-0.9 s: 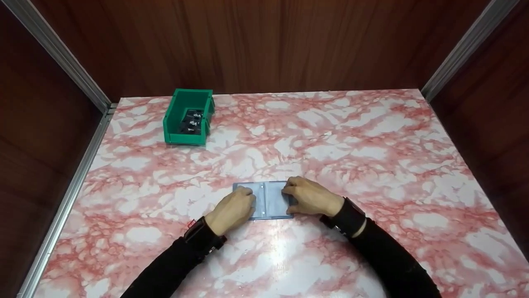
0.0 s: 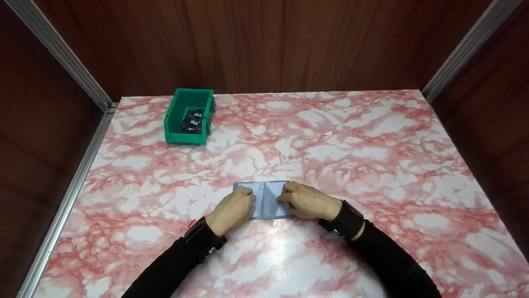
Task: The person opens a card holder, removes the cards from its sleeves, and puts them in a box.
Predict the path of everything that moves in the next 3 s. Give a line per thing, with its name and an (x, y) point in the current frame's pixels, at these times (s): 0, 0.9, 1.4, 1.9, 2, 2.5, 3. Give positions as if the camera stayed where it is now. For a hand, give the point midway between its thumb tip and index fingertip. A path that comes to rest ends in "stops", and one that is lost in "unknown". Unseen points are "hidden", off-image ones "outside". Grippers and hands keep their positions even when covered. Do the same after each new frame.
left hand: (257, 203) (280, 214) (278, 209) (272, 209) (271, 208) (255, 207) (244, 208)

